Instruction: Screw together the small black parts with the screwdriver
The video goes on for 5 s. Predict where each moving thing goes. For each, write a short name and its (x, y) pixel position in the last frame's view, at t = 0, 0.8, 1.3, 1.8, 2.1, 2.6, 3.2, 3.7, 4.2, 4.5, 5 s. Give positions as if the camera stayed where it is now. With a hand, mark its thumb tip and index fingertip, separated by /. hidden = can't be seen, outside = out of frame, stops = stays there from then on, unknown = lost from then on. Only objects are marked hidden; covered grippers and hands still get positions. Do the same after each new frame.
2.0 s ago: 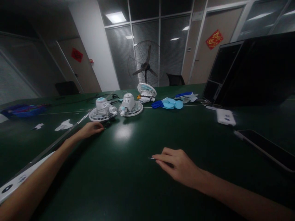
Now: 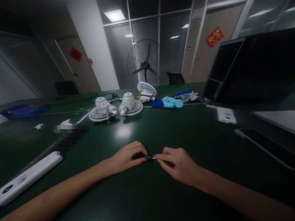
small black-handled screwdriver: (162, 161) (161, 158) (162, 161) (160, 156) (166, 151) (168, 147) stops
small round black plastic housing: (148, 158) (149, 157) (149, 158) (148, 157) (149, 159) (146, 148) (109, 129) stops
tiny green circuit board: (148, 157) (149, 155) (148, 157) (149, 153) (153, 148) (148, 145) hidden hidden hidden hidden hidden
left hand: (145, 161)/(148, 158) (145, 161)/(148, 158) (144, 161)/(148, 158) (144, 162)/(147, 158) (144, 163)/(148, 159) (141, 156)/(146, 153) (108, 131)/(108, 129) (104, 129)/(104, 129) (108, 128)/(108, 127) stops
right hand: (160, 161)/(152, 159) (159, 160)/(151, 156) (160, 160)/(152, 159) (158, 157)/(151, 153) (162, 150)/(156, 147) (164, 146)/(158, 144) (164, 147)/(158, 144) stops

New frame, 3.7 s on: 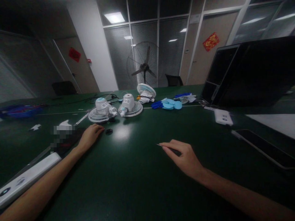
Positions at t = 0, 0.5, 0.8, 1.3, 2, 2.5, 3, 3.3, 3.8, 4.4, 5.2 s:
small black-handled screwdriver: (170, 149) (169, 148) (169, 148) (168, 149) (168, 149) (168, 150) (162, 166) (160, 166) (160, 165) (163, 160) (163, 160)
small round black plastic housing: (109, 131) (110, 130) (110, 131) (111, 130) (111, 131) (114, 134) (144, 166) (145, 167) (146, 167) (115, 134) (105, 129)
tiny green circuit board: hidden hidden hidden hidden hidden hidden (143, 165) (143, 165) (128, 148) (115, 134) hidden
left hand: (104, 130)/(104, 130) (109, 129)/(109, 128) (110, 130)/(109, 129) (110, 130)/(109, 130) (110, 130)/(109, 130) (115, 134)/(114, 133) (143, 171)/(144, 167) (144, 172)/(145, 167) (144, 172)/(145, 167) (113, 135)/(116, 134) (100, 132)/(100, 131)
right hand: (166, 148)/(159, 145) (165, 148)/(159, 145) (165, 149)/(159, 146) (164, 149)/(158, 146) (164, 149)/(158, 146) (163, 150)/(157, 147) (157, 168)/(152, 166) (156, 170)/(150, 167) (155, 168)/(150, 165) (159, 162)/(153, 159) (159, 163)/(153, 160)

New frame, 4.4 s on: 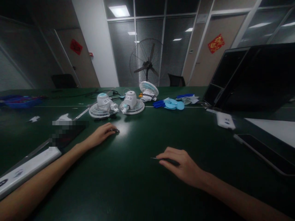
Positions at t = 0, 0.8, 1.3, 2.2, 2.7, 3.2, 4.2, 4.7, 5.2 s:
small black-handled screwdriver: (166, 160) (167, 161) (166, 161) (166, 160) (165, 162) (163, 167) (162, 167) (161, 168) (159, 167)
small round black plastic housing: (117, 131) (106, 126) (107, 125) (109, 123) (138, 150) (146, 164) (146, 166) stops
tiny green circuit board: (117, 131) hidden hidden (110, 120) (138, 149) (145, 163) (145, 165) (146, 164) hidden
left hand: (115, 132)/(118, 131) (101, 128)/(101, 127) (109, 125)/(109, 124) (110, 125)/(111, 123) (133, 152)/(140, 142) (143, 168)/(151, 152) (144, 171)/(151, 151) stops
right hand: (162, 163)/(156, 159) (163, 164)/(156, 160) (162, 164)/(156, 160) (162, 164)/(156, 160) (162, 165)/(156, 160) (160, 171)/(153, 166) (158, 169)/(151, 166) (157, 171)/(149, 167) (154, 170)/(147, 167)

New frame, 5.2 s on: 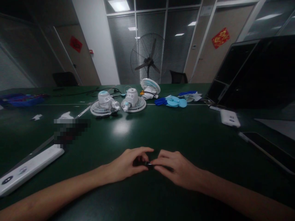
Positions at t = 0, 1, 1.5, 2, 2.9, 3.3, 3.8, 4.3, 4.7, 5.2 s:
small black-handled screwdriver: (163, 166) (162, 163) (162, 163) (163, 161) (163, 161) (163, 161) (163, 161) (163, 161) (163, 158) (161, 161)
small round black plastic housing: (149, 165) (147, 161) (123, 130) (116, 127) (107, 122) (108, 123) (108, 123) (108, 124) (140, 149) (145, 158)
tiny green circuit board: hidden hidden hidden hidden (109, 121) hidden hidden hidden (139, 148) (144, 158)
left hand: (147, 170)/(154, 151) (143, 169)/(153, 158) (120, 131)/(125, 128) unknown
right hand: (157, 169)/(150, 166) (157, 166)/(151, 162) (158, 166)/(151, 163) (159, 163)/(152, 160) (158, 163)/(152, 159) (158, 164)/(152, 160) (159, 164)/(152, 160) (159, 164)/(152, 159) (158, 161)/(153, 157) (157, 163)/(151, 161)

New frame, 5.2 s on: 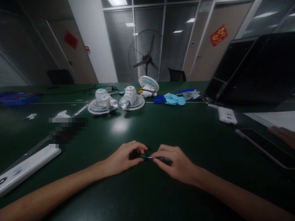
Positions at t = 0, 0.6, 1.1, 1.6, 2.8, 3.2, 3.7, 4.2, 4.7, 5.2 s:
small round black plastic housing: (144, 157) (145, 156) (144, 156) (115, 124) (106, 120) (106, 120) (143, 153) (144, 157) (145, 158) (145, 159)
left hand: (142, 161)/(147, 151) (143, 163)/(148, 149) (143, 163)/(148, 156) (117, 127)/(117, 125) (106, 121)/(105, 118) (107, 122)/(106, 118) (139, 153)/(144, 144) (142, 160)/(148, 148) (141, 161)/(149, 148) (141, 164)/(150, 151)
right hand: (156, 161)/(150, 159) (155, 156)/(149, 153) (157, 156)/(151, 153) (158, 156)/(152, 153) (158, 157)/(152, 154) (158, 157)/(152, 154) (157, 160)/(151, 157) (154, 162)/(148, 157) (155, 162)/(149, 159) (153, 159)/(147, 155)

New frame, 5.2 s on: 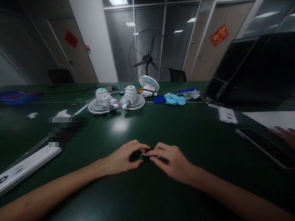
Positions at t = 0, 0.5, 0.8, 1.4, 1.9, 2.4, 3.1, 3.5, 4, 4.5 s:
small round black plastic housing: (145, 158) (144, 153) (144, 153) (119, 125) (109, 121) (109, 121) (140, 146) (146, 158) (145, 156) (112, 121)
left hand: (142, 163)/(151, 150) (140, 156)/(149, 144) (140, 157)/(149, 146) (117, 127)/(120, 120) (104, 125)/(104, 122) unknown

